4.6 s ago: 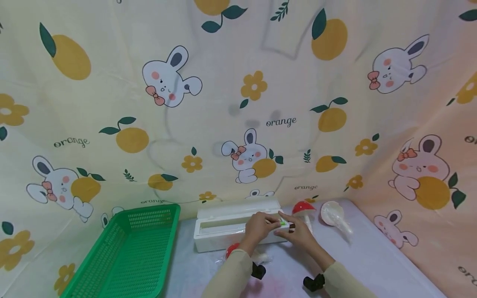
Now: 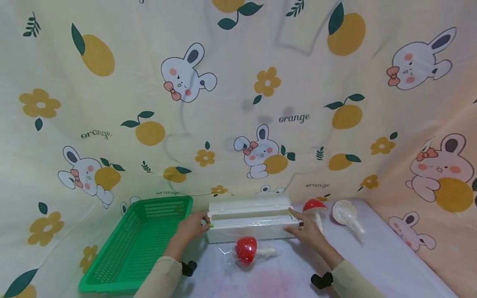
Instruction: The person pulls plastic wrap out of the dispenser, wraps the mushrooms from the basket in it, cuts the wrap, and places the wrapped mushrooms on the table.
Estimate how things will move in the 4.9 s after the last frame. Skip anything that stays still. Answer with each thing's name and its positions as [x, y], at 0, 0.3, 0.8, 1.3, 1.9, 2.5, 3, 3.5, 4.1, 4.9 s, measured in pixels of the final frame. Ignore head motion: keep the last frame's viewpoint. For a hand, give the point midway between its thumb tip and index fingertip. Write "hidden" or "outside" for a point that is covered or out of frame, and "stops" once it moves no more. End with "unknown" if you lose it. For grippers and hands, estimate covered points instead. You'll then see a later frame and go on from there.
left hand: [214, 225] [223, 227] [223, 228] [227, 232] [238, 246] [245, 258] [245, 252] [244, 251] [238, 242] [238, 242]
right hand: [291, 217] [292, 217] [289, 219] [287, 231] [291, 247] [287, 264] [273, 248] [270, 254] [269, 245] [268, 245]

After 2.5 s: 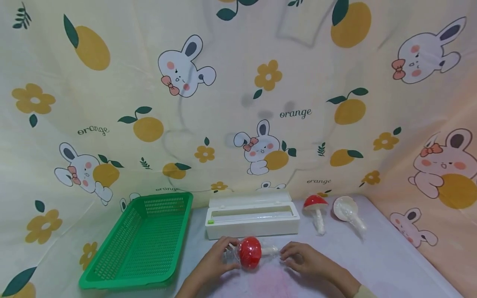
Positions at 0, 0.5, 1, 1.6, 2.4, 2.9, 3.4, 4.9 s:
red-capped toy mushroom: [254, 252] [254, 251] [254, 251] [249, 245] [249, 243] [247, 244] [248, 241] [249, 240]
sheet of clear plastic wrap: [259, 252] [258, 251] [257, 250] [254, 246] stops
left hand: [246, 254] [245, 249] [245, 247] [238, 239] [239, 239] [236, 233] [240, 231] [241, 235]
right hand: [287, 261] [274, 245] [270, 251] [270, 242] [268, 242] stops

